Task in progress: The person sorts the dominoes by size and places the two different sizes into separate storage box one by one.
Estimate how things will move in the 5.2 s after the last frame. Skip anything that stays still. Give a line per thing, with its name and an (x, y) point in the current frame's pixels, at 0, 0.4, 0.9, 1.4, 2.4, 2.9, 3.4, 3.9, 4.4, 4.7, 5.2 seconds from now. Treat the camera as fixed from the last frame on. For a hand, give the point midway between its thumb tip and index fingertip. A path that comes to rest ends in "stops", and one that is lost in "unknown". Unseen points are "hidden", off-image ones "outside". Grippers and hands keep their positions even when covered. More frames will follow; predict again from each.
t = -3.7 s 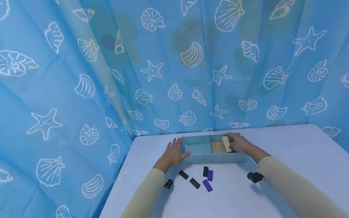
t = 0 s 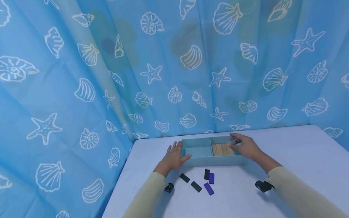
right hand: (230, 138) (235, 136) (236, 142) (235, 142) stops

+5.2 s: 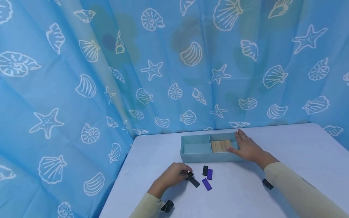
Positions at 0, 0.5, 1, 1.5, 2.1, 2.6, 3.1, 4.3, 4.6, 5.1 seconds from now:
small black domino: (189, 176) (189, 173) (189, 169) (192, 158) (192, 146) (196, 142) (200, 141) (205, 147) stops
left hand: (192, 172) (192, 167) (191, 160) (193, 151) (194, 143) (197, 139) (202, 138) (204, 143) (204, 142) (207, 143)

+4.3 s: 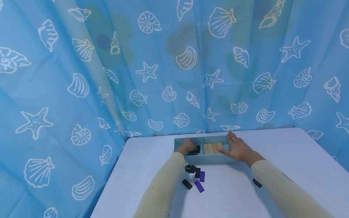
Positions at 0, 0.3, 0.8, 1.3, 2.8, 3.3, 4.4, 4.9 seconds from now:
left hand: (197, 145) (197, 144) (200, 145) (200, 147) (194, 151) (196, 163) (200, 169) (200, 171)

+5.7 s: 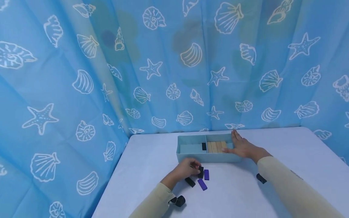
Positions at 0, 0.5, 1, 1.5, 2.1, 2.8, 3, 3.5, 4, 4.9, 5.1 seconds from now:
small black domino: (201, 173) (198, 167) (194, 155) (192, 144) (196, 143) (198, 148) stops
left hand: (202, 166) (200, 160) (196, 149) (194, 141) (198, 139) (199, 143) (198, 144) (199, 143) (200, 145) (196, 140) (194, 141)

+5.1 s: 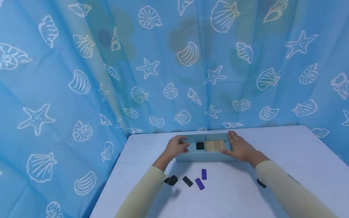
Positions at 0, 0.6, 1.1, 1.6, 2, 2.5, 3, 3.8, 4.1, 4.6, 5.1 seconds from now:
small black domino: (188, 181) (188, 181) (188, 181) (189, 181) (190, 182) (189, 177) (186, 164) (187, 145) (186, 141) (189, 139) (191, 141)
left hand: (191, 140) (189, 170) (191, 178) (191, 179) (192, 177) (192, 171) (190, 158) (190, 140) (188, 137) (190, 135) (193, 138)

